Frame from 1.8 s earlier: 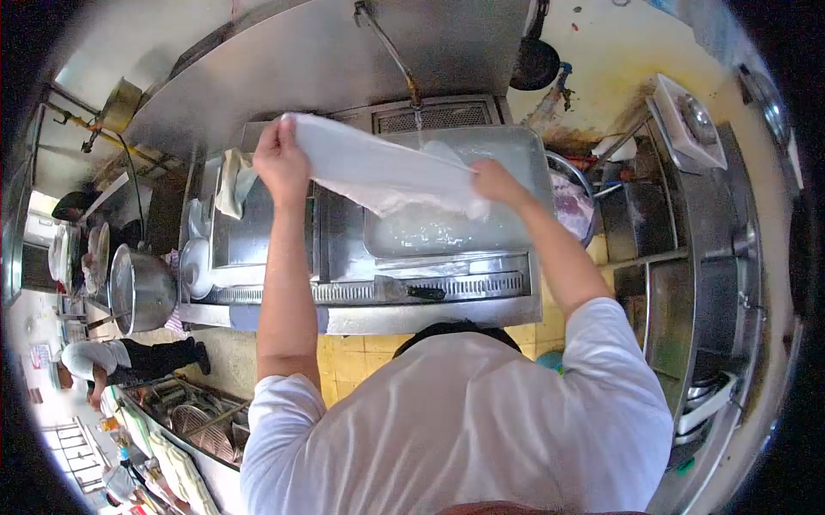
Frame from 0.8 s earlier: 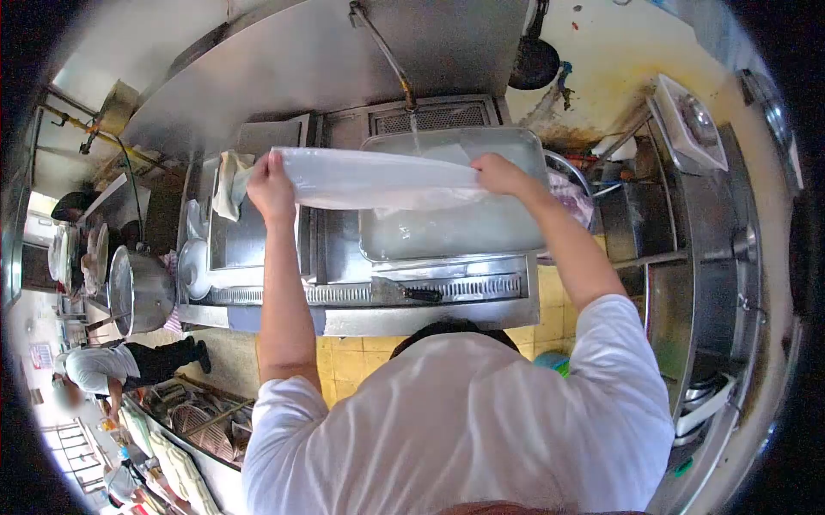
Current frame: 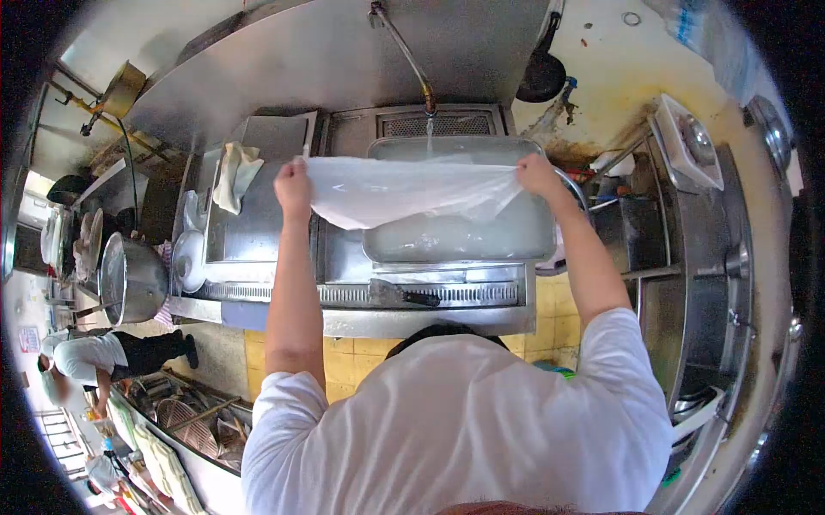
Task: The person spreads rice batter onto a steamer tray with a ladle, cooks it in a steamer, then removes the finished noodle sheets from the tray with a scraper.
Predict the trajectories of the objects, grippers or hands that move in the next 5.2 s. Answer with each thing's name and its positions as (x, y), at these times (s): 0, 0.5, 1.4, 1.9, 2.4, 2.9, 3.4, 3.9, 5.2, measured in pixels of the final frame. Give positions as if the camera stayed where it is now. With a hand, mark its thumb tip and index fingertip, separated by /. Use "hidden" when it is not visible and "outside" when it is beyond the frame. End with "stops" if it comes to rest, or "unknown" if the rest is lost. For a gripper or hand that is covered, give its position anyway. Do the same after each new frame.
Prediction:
white steaming cloth: (406, 189) (432, 185) (404, 187) (433, 207) (407, 181) (399, 181) (431, 197) (415, 204) (419, 202)
left hand: (302, 158)/(302, 164) (452, 133)/(447, 132) (384, 131)/(380, 130) (427, 203)/(423, 199) (366, 125)/(364, 121) (340, 125)/(337, 126) (418, 158)/(406, 149) (439, 125)/(444, 116) (354, 145)/(350, 156)
right hand: (520, 168)/(519, 165) (450, 133)/(441, 123) (446, 193)/(442, 190) (496, 212)/(498, 208) (467, 192)/(467, 192) (468, 183)/(466, 182) (465, 149)/(464, 157) (419, 154)/(406, 147) (496, 193)/(492, 190)

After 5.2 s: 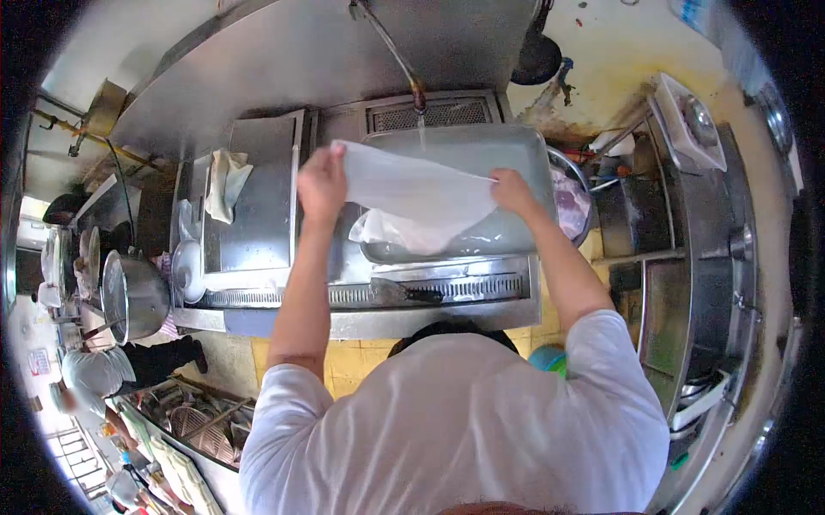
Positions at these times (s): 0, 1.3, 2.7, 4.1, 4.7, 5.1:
white steaming cloth: (415, 200) (443, 204) (450, 193) (445, 182) (453, 189) (462, 196)
left hand: (341, 148)/(339, 159) (435, 150)/(435, 166) (413, 188)/(409, 182) (431, 162)/(442, 168) (398, 205)/(385, 184) (466, 164)/(477, 172)
right hand: (495, 184)/(490, 180) (441, 133)/(444, 139) (475, 100)/(482, 105) (475, 99)/(478, 104) (517, 112)/(514, 114) (484, 131)/(484, 135)

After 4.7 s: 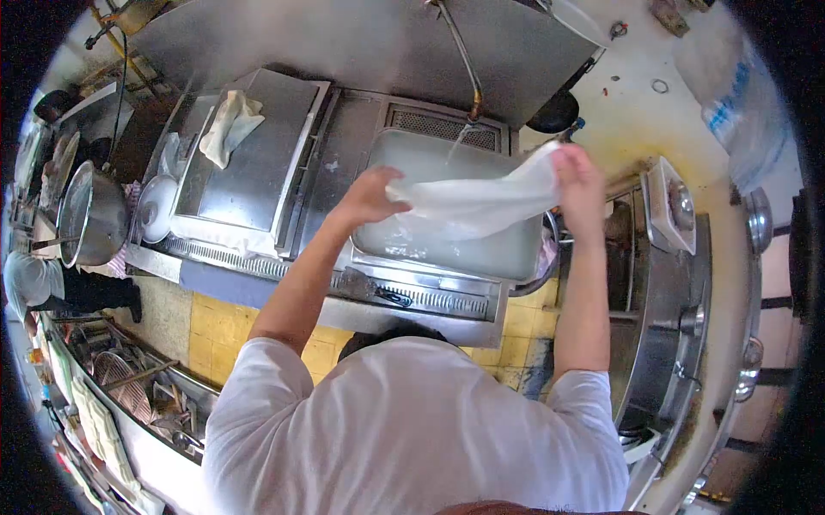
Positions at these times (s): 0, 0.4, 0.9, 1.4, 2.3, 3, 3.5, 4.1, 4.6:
white steaming cloth: (480, 200) (488, 207) (514, 211) (531, 225) (450, 196) (454, 204) stops
metal swivel faucet: (463, 55) (463, 55) (463, 55) (463, 55) (463, 55) (463, 55) (453, 60) (465, 74) (465, 74)
left hand: (409, 201)/(401, 178) (492, 182)/(495, 193) (435, 220)/(425, 220) (344, 159)/(342, 141) (400, 203)/(402, 194) (463, 193)/(450, 183) (460, 148)/(441, 143) (328, 325)/(324, 324) (336, 449)/(332, 451)
right hand: (554, 153)/(549, 154) (521, 159)/(518, 163) (597, 168)/(590, 170) (721, 249)/(719, 240) (499, 210)/(500, 216) (482, 277)/(489, 270) (483, 294)/(492, 271) (457, 238)/(453, 233) (438, 129)/(435, 132)

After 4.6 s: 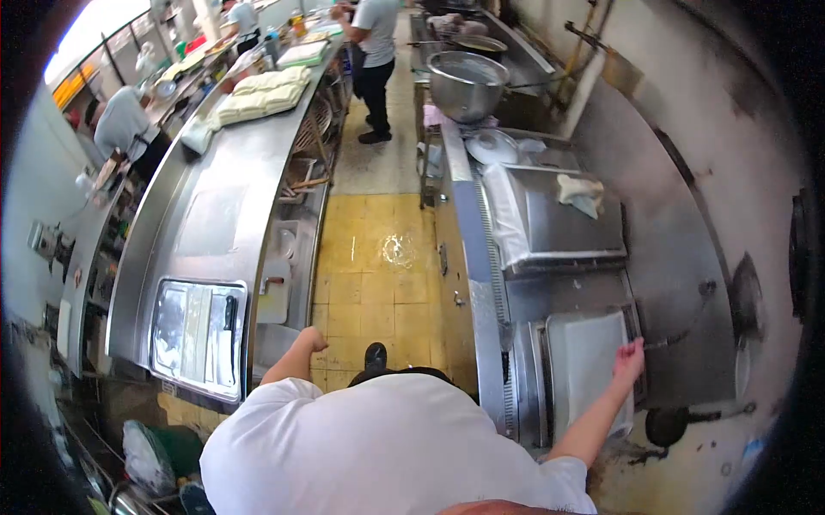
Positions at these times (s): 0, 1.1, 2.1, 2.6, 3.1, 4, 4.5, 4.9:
left hand: (325, 347)/(319, 343) (321, 247)/(319, 247) (189, 248)/(189, 254) (172, 251)/(168, 259) (176, 252)/(175, 257) (175, 253)/(175, 255) (179, 245)/(175, 254) (172, 238)/(172, 243)
right hand: (639, 340)/(636, 339) (272, 265)/(260, 254) (289, 179)/(290, 177) (265, 176)/(268, 175) (250, 169)/(251, 169) (242, 170)/(242, 170) (217, 182)/(218, 183) (167, 231)/(162, 234)

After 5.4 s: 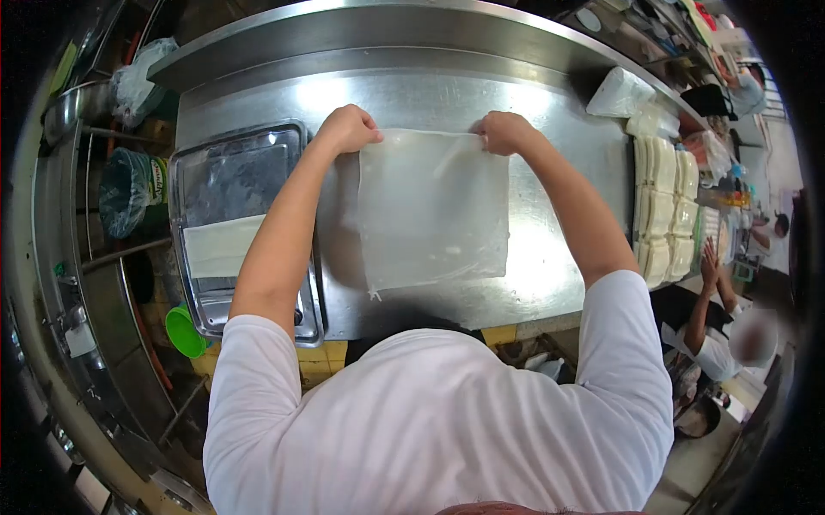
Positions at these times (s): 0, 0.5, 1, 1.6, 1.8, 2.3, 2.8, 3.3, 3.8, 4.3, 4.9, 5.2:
rice noodle sheet: (433, 209) (436, 212) (442, 227) (436, 241) (431, 229) (434, 233) (431, 233) (434, 233) (439, 238) (444, 280) (437, 289) (438, 281)
left hand: (377, 138)/(370, 135) (378, 138)/(370, 136) (368, 170)/(362, 168) (365, 251)/(364, 245) (346, 245)/(343, 240) (369, 183)/(367, 175) (383, 201)/(373, 192) (382, 202)/(371, 199) (379, 211)/(375, 202) (372, 292)/(371, 282) (356, 282)/(349, 270) (373, 274)/(361, 261)
right hand: (489, 147)/(481, 138) (504, 144)/(501, 143) (525, 174)/(525, 171) (461, 228)/(469, 197) (491, 209)/(513, 186) (345, 235)/(356, 196) (472, 192)/(488, 173) (484, 208)/(476, 202) (516, 209)/(511, 206) (520, 273)/(516, 266) (400, 262)/(396, 247) (376, 270)/(380, 260)

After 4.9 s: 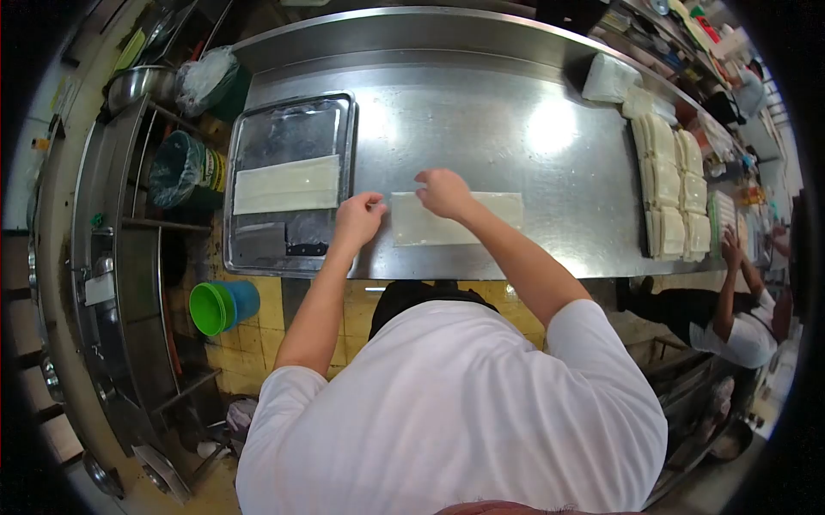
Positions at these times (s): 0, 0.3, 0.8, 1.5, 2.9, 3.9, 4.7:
rice noodle sheet: (455, 220) (456, 218) (464, 217) (619, 232) (267, 185) (269, 183) hidden
left hand: (383, 207)/(378, 199) (398, 206)/(389, 196) (411, 199)/(403, 205) (636, 187)/(615, 180) (228, 172)/(232, 173) (267, 204)/(271, 195) (403, 417)/(411, 411)
right hand: (422, 190)/(420, 180) (401, 204)/(406, 197) (507, 246)/(507, 240) (554, 234)/(549, 225) (316, 169)/(316, 166) (328, 218)/(328, 199) (382, 514)/outside

